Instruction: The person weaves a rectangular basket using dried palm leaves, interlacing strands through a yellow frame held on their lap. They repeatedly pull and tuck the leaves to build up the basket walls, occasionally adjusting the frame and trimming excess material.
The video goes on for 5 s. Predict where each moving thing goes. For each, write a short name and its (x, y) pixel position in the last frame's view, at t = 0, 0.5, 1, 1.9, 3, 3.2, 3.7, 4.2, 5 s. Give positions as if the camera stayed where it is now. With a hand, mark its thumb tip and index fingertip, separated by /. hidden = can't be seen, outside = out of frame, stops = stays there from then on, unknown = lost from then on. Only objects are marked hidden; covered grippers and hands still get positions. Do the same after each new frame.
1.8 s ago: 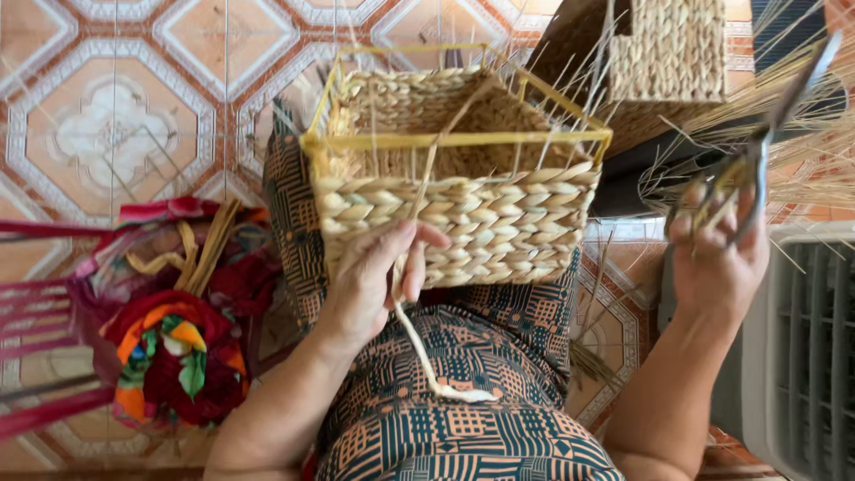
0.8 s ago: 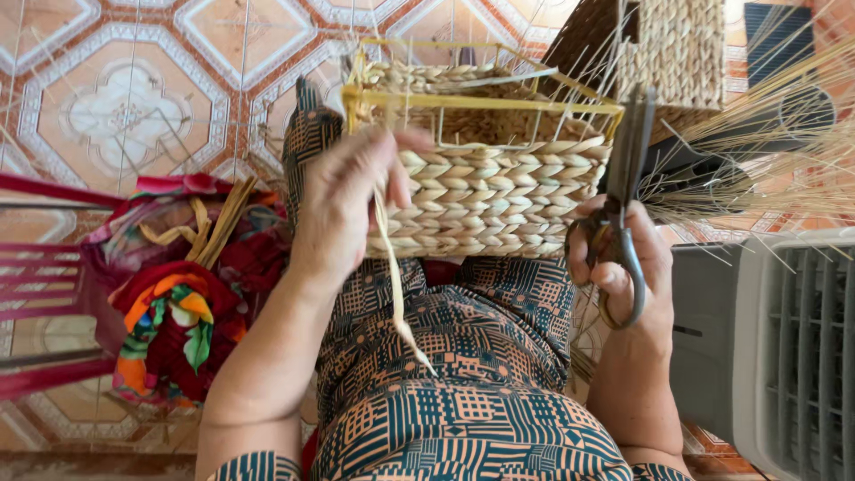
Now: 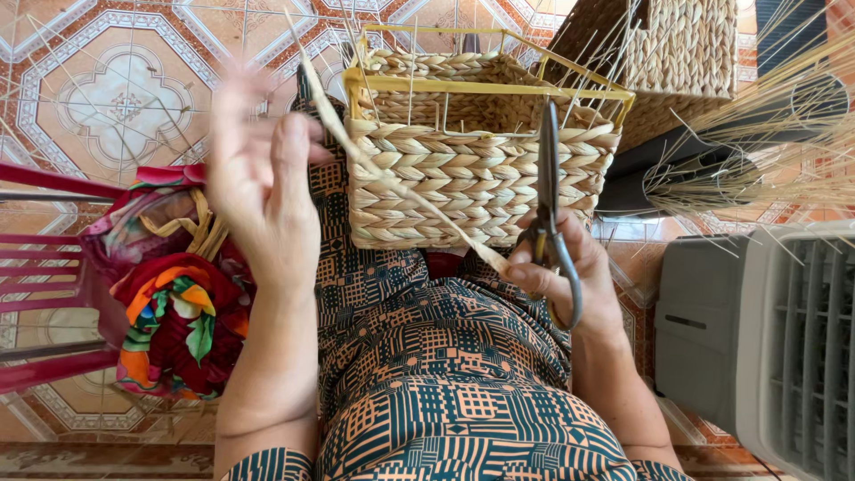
metal scissors: (548, 220) (590, 190) (512, 237) (571, 208) (669, 34) stops
dried palm leaf strand: (381, 174) (511, 237) (472, 235) (498, 222) (536, 234) (527, 250) (542, 252) (502, 258) (575, 229)
left hand: (291, 120)/(253, 77) (506, 237)/(506, 212) (483, 210)/(478, 210) (500, 228)/(494, 230) (515, 245)/(510, 234) (519, 258)/(514, 246) (469, 262)/(468, 259) (471, 262)/(464, 253) (473, 140)/(464, 142)
right hand: (514, 273)/(523, 226) (553, 245)/(555, 192) (491, 286)/(503, 221) (544, 243)/(548, 210) (545, 236)/(549, 208) (556, 244)/(548, 233) (669, 229)/(644, 226) (611, 249)/(614, 211) (578, 238)/(581, 241)

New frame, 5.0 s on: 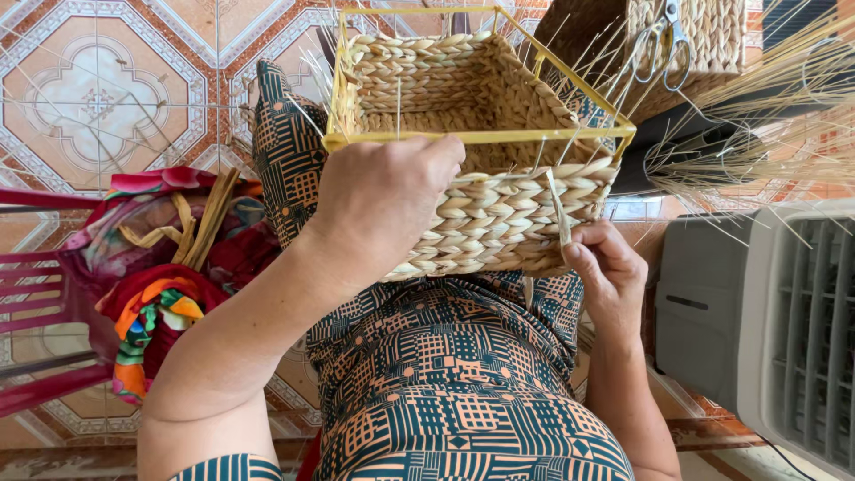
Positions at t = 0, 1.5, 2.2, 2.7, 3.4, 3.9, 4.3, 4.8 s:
dried palm leaf strand: (565, 238) (507, 202) (487, 202) (514, 221) (493, 253) (502, 283) (578, 163) (547, 77)
left hand: (457, 163)/(447, 165) (427, 168)/(414, 170) (437, 207)/(430, 194) (425, 199)/(447, 177) (454, 184)/(456, 177) (448, 186)/(452, 170) (452, 190)/(456, 181) (449, 188)/(453, 178)
right hand: (568, 247)/(571, 250) (508, 202)/(512, 187) (499, 206)/(502, 193) (537, 229)/(537, 216) (505, 273)/(502, 263) (500, 285)/(497, 267) (594, 183)/(576, 166) (601, 13)/outside

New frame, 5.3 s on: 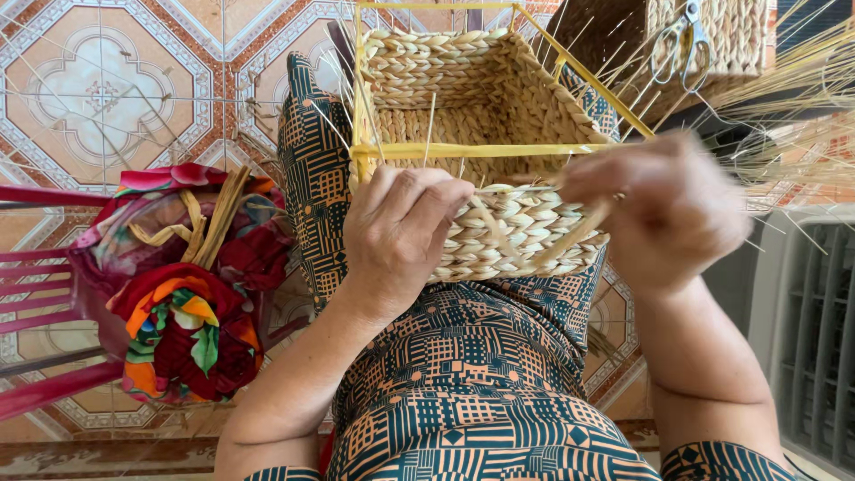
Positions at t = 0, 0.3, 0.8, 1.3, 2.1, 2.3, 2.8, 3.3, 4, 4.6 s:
dried palm leaf strand: (548, 254) (499, 257) (538, 355) (507, 248) (509, 81) (502, 74) (498, 79) (474, 101) (467, 99) (463, 116)
left hand: (460, 196)/(466, 187) (454, 198)/(463, 186) (461, 201)/(463, 188) (457, 199)/(468, 189) (474, 188)/(464, 184) (484, 183)/(464, 185) (443, 220)/(458, 196) stops
right hand: (616, 164)/(594, 177) (497, 196)/(505, 187) (537, 373)/(532, 376) (530, 193)/(535, 184) unknown

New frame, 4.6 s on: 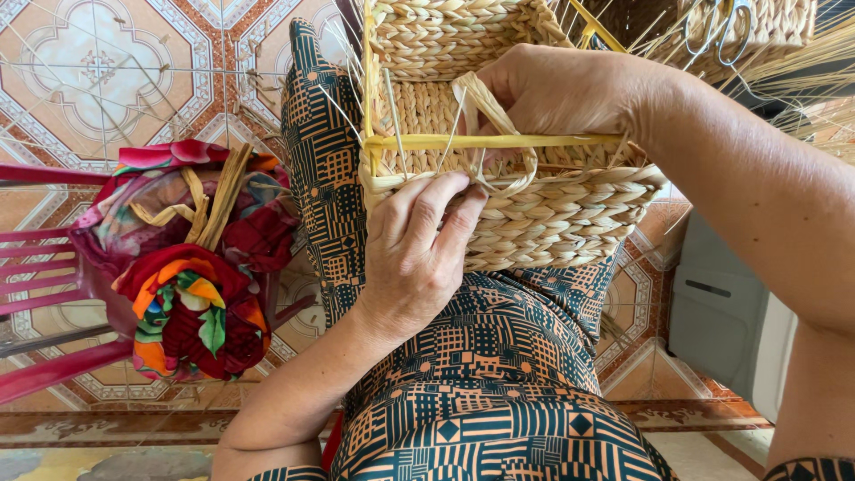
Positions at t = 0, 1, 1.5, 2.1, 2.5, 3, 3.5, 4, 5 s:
dried palm leaf strand: (486, 102) (530, 153) (509, 159) (446, 256) (433, 293) (448, 269) (551, 298) (533, 84) (507, 254)
left hand: (467, 216)/(477, 188) (477, 223)/(464, 229) (461, 253)/(447, 258) (408, 336)/(400, 321) (459, 240)/(477, 246) (444, 286)/(450, 288) (462, 203)/(477, 184) (472, 180)/(462, 177) (469, 180)/(459, 187)
right hand: (482, 166)/(469, 147) (542, 207)/(535, 172) (510, 190)/(506, 174) (502, 185)/(509, 178) (502, 186)/(511, 181) (502, 198)/(507, 186) (523, 267)/(523, 257) (599, 26)/(613, 13) (507, 208)/(521, 194)

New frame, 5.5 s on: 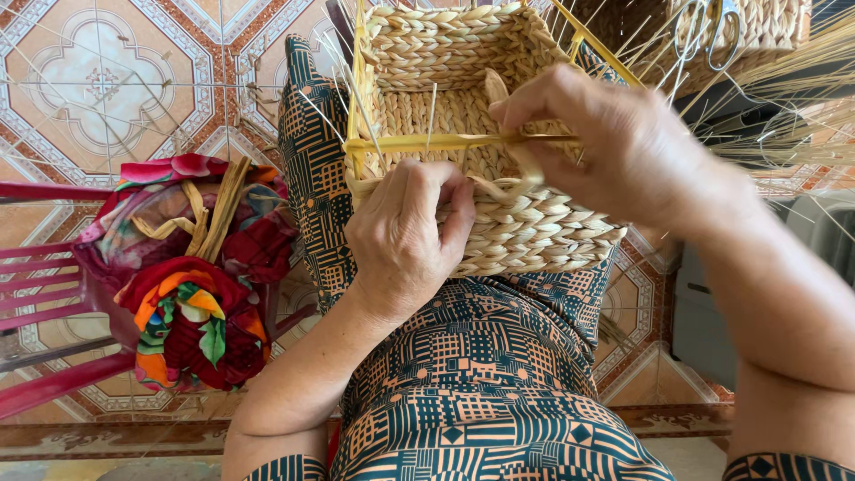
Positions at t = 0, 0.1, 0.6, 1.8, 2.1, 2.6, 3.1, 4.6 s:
dried palm leaf strand: (524, 163) (525, 141) (497, 64) (491, 93) (496, 93) (484, 103) (478, 112) (496, 95)
left hand: (467, 178)/(450, 183) (467, 178)/(451, 184) (463, 205)/(481, 182) (464, 223)/(477, 192) (455, 234)/(477, 196) (461, 239)/(479, 198) (459, 244)/(473, 202) (444, 233)/(452, 205)
right hand: (516, 145)/(521, 120) (546, 113)/(536, 87) (508, 12)/(501, 31) (504, 97)/(490, 90) (510, 95)/(494, 88) (499, 116)/(483, 123) (495, 133)/(467, 131) (496, 92)/(488, 79)

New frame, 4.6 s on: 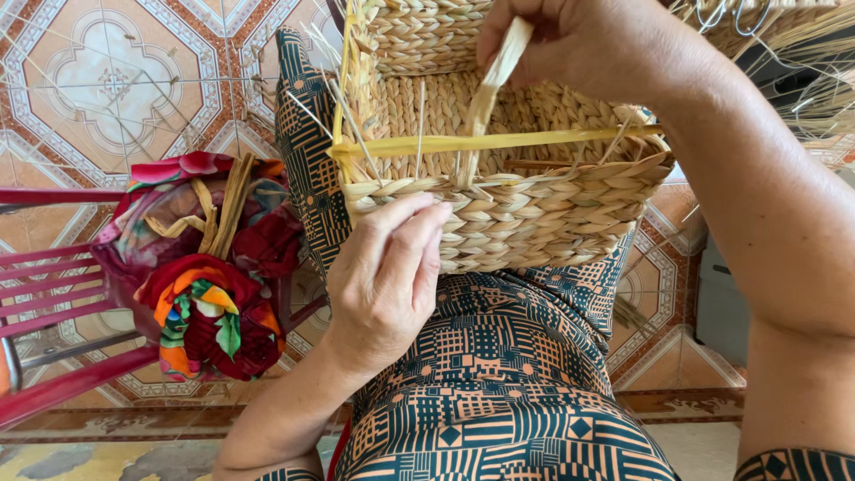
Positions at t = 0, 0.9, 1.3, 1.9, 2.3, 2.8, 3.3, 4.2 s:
dried palm leaf strand: (492, 83) (495, 95) (487, 93) (485, 91) (476, 93) (471, 95) (467, 94) (458, 92)
left hand: (439, 230)/(444, 203) (449, 232)/(462, 190) stops
right hand: (492, 80)/(482, 67) (480, 102)/(457, 104) (464, 108)/(448, 113) (467, 113)/(453, 108) (469, 104)/(455, 103) (478, 109)/(453, 107) (457, 134)/(458, 132) (474, 177)/(439, 151)

